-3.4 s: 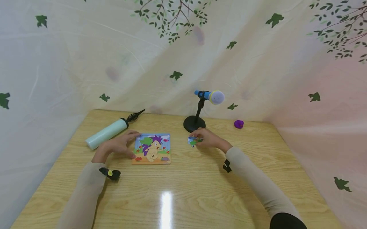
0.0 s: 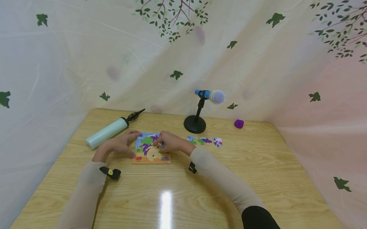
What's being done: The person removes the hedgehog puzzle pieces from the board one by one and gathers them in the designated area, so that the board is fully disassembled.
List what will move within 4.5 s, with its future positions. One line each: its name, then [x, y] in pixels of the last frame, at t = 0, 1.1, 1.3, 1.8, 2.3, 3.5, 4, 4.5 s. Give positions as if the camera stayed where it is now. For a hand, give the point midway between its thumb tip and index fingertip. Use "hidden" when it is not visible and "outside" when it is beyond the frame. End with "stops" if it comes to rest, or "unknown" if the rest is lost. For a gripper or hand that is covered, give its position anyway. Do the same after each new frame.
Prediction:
edge puzzle piece with hedgehog snout and red flower: [162, 146] [161, 146] [161, 146] [161, 146] [161, 145] [179, 145] [193, 146] [204, 147]
right hand: [157, 148] [157, 149] [157, 149] [157, 149] [158, 149] [176, 147] [189, 148] [201, 149]

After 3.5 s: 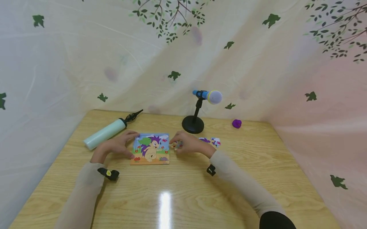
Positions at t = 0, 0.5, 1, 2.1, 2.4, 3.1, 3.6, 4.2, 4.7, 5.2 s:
edge puzzle piece with hedgehog snout and red flower: [177, 145] [191, 146] [202, 147] [217, 150] stops
right hand: [174, 148] [187, 148] [199, 149] [212, 152] [213, 153] [214, 153] [213, 152] [212, 151] [197, 149] [170, 145]

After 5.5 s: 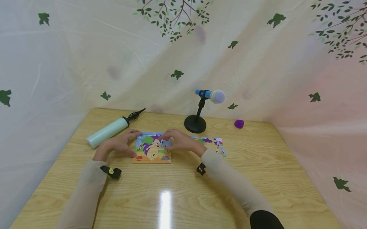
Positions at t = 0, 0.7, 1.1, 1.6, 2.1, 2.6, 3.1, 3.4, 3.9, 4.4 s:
beige hedgehog body center puzzle piece: [154, 148] [154, 148] [154, 148] [153, 147] [153, 148] [153, 148] [153, 147] [154, 147] [157, 147] [168, 146]
right hand: [162, 145] [154, 147] [153, 147] [153, 148] [153, 149] [153, 149] [153, 148] [153, 147] [156, 146] [167, 147]

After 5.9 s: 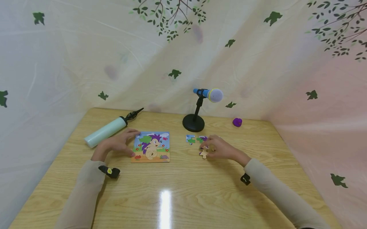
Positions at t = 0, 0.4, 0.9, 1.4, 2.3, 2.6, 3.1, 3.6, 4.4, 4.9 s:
right hand: [204, 152] [205, 152] [205, 151] [205, 151] [202, 150] [192, 148] [164, 146] [149, 146] [142, 148] [142, 148]

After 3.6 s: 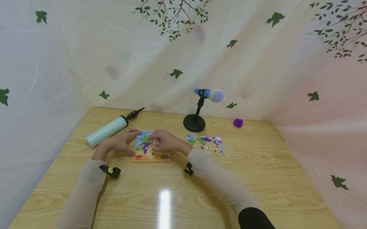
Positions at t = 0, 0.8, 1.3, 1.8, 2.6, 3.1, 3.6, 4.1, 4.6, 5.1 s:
edge puzzle piece with purple spikes and grass: [142, 146] [142, 146] [142, 147] [142, 147] [143, 147] [142, 147] [142, 147] [143, 145] [148, 142] [162, 141]
right hand: [150, 146] [143, 147] [142, 148] [142, 147] [142, 146] [142, 146] [142, 146] [142, 144] [146, 142] [162, 143]

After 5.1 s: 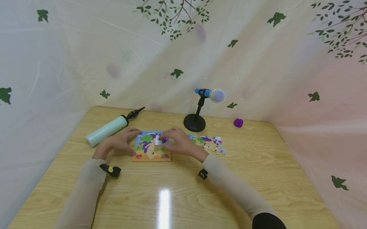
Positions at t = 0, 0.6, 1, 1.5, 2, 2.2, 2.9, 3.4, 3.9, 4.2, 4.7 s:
edge puzzle piece with purple spikes and grass: [162, 141] [183, 146] [190, 149] [192, 150] [193, 150] [193, 150] [193, 150] stops
right hand: [162, 142] [183, 147] [190, 150] [192, 152] [194, 152] [194, 151] [193, 150] [190, 151] [175, 151] [166, 152] [160, 154]

